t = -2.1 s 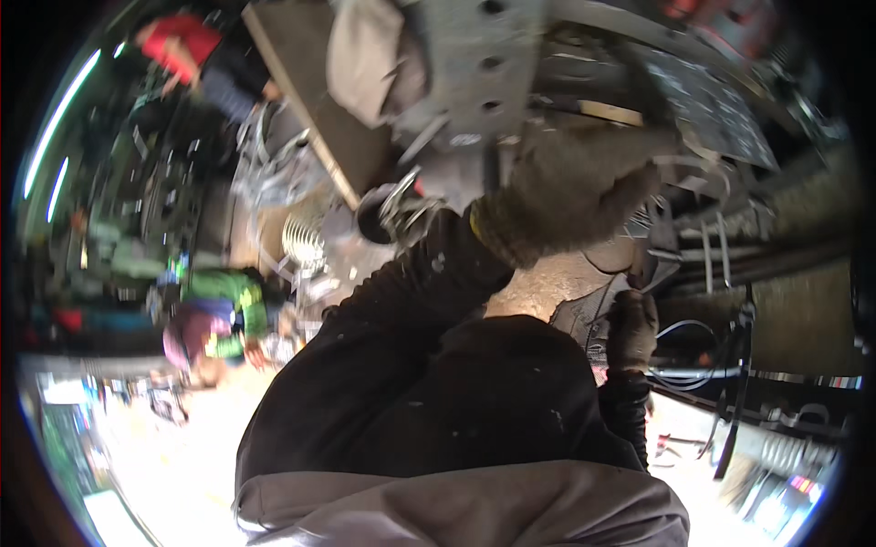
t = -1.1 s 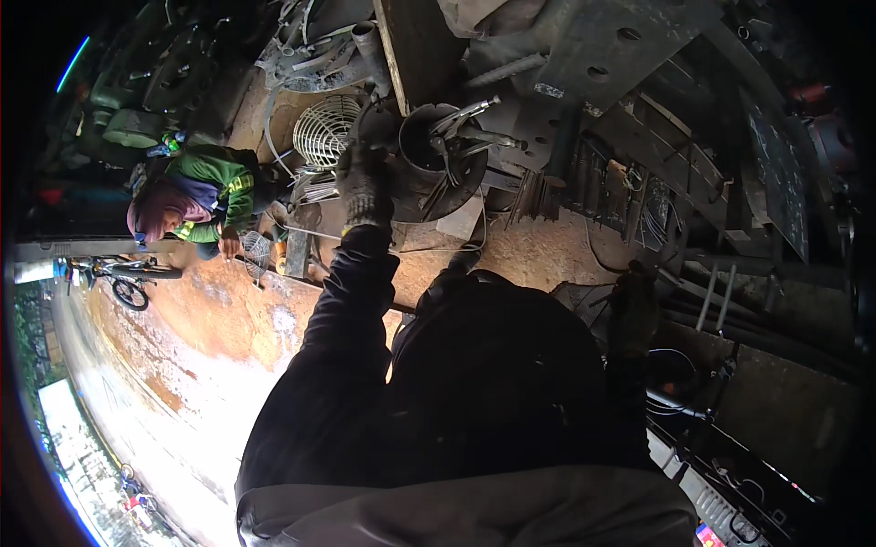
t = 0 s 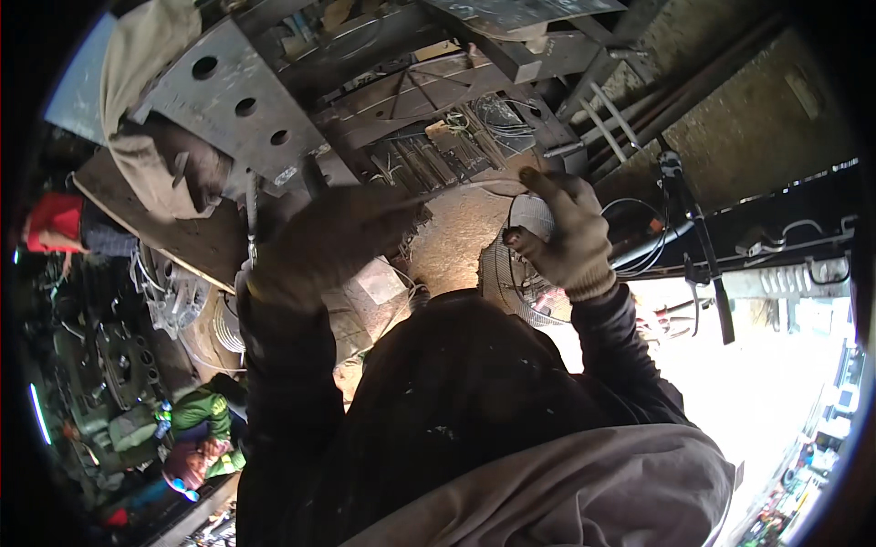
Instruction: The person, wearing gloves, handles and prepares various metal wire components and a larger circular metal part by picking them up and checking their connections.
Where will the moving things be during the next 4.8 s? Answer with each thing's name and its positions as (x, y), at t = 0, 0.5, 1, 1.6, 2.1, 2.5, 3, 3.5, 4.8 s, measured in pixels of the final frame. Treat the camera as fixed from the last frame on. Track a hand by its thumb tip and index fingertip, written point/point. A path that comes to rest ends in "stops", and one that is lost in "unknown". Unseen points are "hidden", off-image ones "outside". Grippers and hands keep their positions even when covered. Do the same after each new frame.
curved metal wire: (468, 185) (474, 121) (439, 113) (438, 120) (439, 120) (439, 122) (461, 94) (469, 93) (473, 88)
left hand: (392, 228)/(404, 198) (445, 130)/(445, 114) (405, 79)/(386, 65) stops
right hand: (510, 228)/(533, 180) (532, 159)/(513, 158) (518, 116)/(503, 110) (497, 133)/(489, 121) (471, 133)/(476, 119) (504, 102)/(456, 105) (475, 103)/(441, 101) (475, 96)/(440, 96) (472, 92)/(454, 97)

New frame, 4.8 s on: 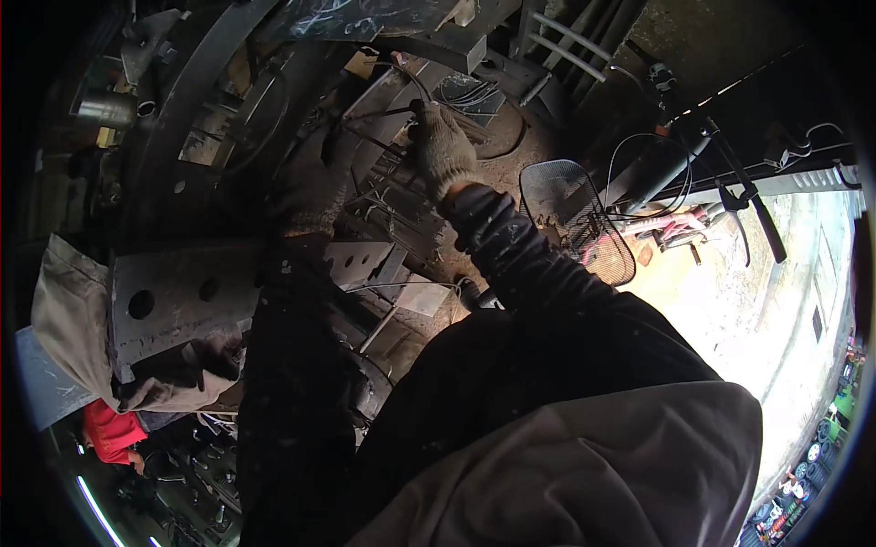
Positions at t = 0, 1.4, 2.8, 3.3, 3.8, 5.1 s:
curved metal wire: (424, 96) (426, 91) (417, 94) (421, 94) (424, 94) (400, 116)
left hand: (354, 136)/(325, 125) (347, 136)/(325, 122) (397, 163)/(388, 149) (395, 164)/(391, 149) (412, 152)/(400, 137) (333, 155)/(338, 148)
right hand: (427, 104)/(409, 113) (417, 111)/(422, 120) (397, 142)/(387, 134) (404, 130)/(395, 135) (411, 134)/(406, 134) (471, 116)/(489, 70)

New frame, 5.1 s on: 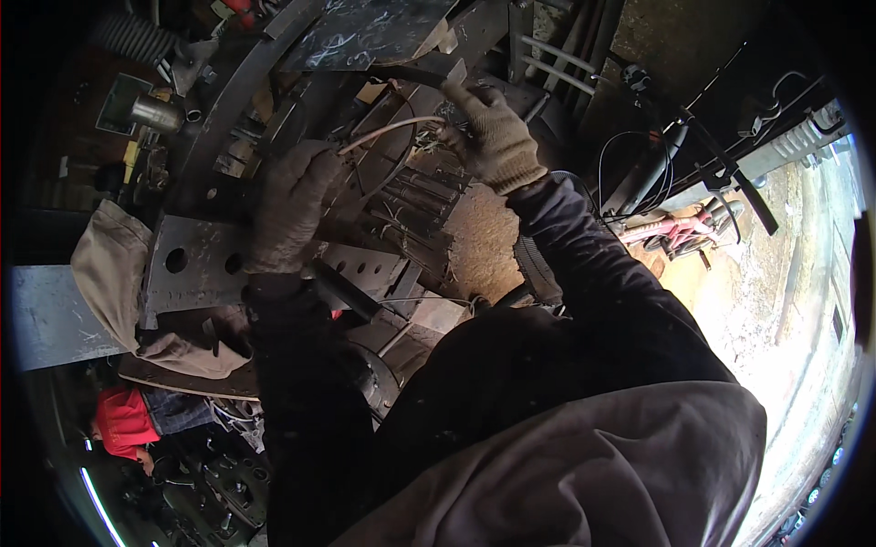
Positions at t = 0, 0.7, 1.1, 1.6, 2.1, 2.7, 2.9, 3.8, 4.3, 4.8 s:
curved metal wire: (390, 126) (441, 111) (424, 113) (420, 116) (412, 116) (414, 114) (413, 111) (428, 111) (455, 167) (503, 188)
left hand: (336, 154)/(342, 152) (455, 180)/(434, 166) (423, 179)/(410, 169) (400, 172)/(395, 171) (383, 176)/(375, 163) (388, 173)/(378, 165) (397, 166)/(386, 158) (423, 174)/(415, 162) (425, 206)/(418, 196) (408, 243)/(451, 224)
right hand: (451, 125)/(462, 85) (446, 157)/(443, 146) (427, 169)/(422, 152) (414, 172)/(405, 157) (395, 151)/(390, 151) (401, 142)/(394, 150) (400, 141)/(397, 151) (421, 151)/(421, 142) (525, 182)/(504, 180) (601, 141)/(552, 152)

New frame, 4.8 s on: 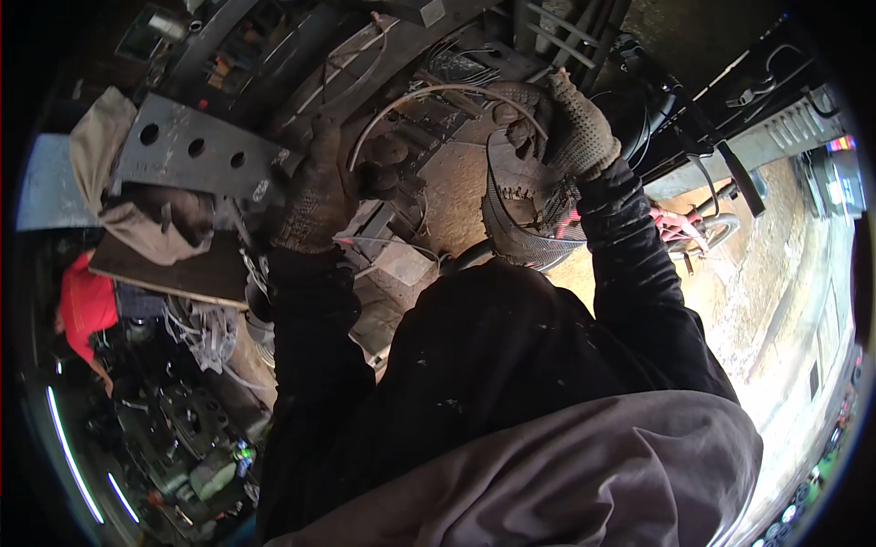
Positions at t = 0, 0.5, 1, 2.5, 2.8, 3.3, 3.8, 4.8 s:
curved metal wire: (441, 88) (469, 153) (422, 181) hidden hidden hidden hidden (283, 316)
left hand: (329, 111)/(386, 116) (394, 256)/(397, 217) (367, 291)/(362, 248) (283, 332)/(278, 325) (296, 336)/(292, 333) (308, 326)/(297, 320) (322, 319)/(309, 314) (361, 364)/(367, 365)
right hand: (558, 66)/(508, 73) (574, 108)/(507, 115) (531, 109)/(454, 146) (473, 216)/(463, 220) (470, 219)/(460, 229) (478, 227)/(468, 230) (485, 231)/(475, 236) (502, 259)/(496, 251)

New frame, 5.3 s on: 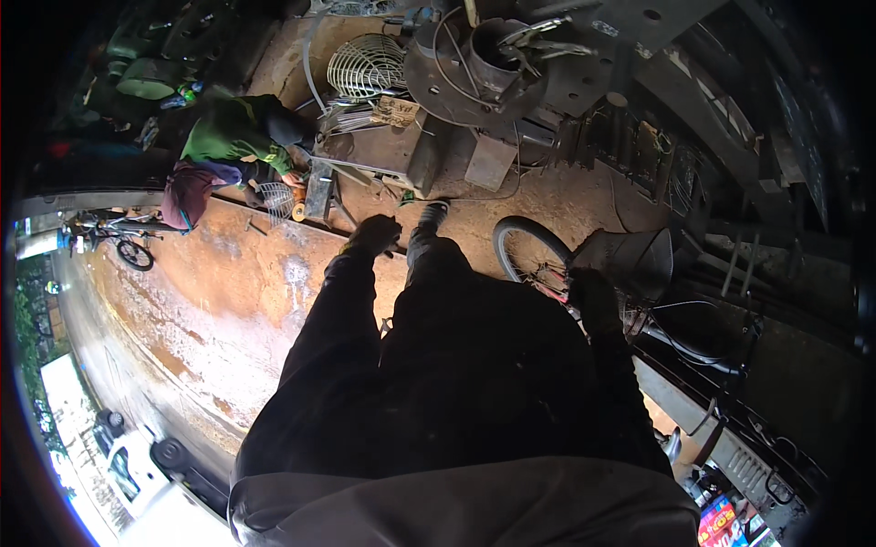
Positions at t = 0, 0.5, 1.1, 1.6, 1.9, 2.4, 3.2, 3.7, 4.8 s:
straight metal rod: hidden hidden hidden hidden (343, 136) (350, 157) (388, 84) (352, 105) (331, 120)
left hand: (399, 232)/(395, 238) (354, 136)/(354, 134) (349, 127)/(353, 127) (338, 143)/(340, 143) (326, 155)/(328, 155) (337, 184)/(336, 187) (366, 118)/(380, 125) (341, 154)/(350, 154) (312, 172)/(326, 168)
right hand: (581, 276)/(569, 277) (535, 258)/(529, 265) (521, 230)/(519, 244) (526, 236)/(525, 249) (521, 236)/(519, 249) (503, 220)/(502, 234) (419, 51)/outside (443, 44)/(458, 16) outside

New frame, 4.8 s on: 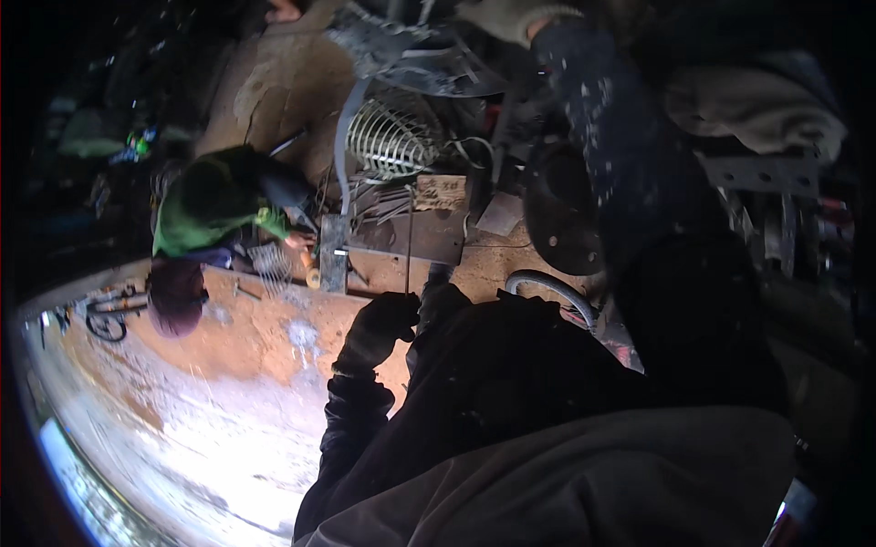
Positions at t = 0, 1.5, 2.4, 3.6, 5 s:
straight metal rod: (409, 246) (732, 225) (740, 231) hidden (741, 228)
left hand: (408, 315)/(414, 301) (796, 144)/(803, 126) (780, 107)/(791, 99) (782, 245)/(794, 232) (797, 161)/(807, 166)
right hand: (454, 1)/outside (724, 251)/(730, 237) (745, 248)/(722, 232) (734, 258)/(733, 246) (728, 246)/(733, 232)

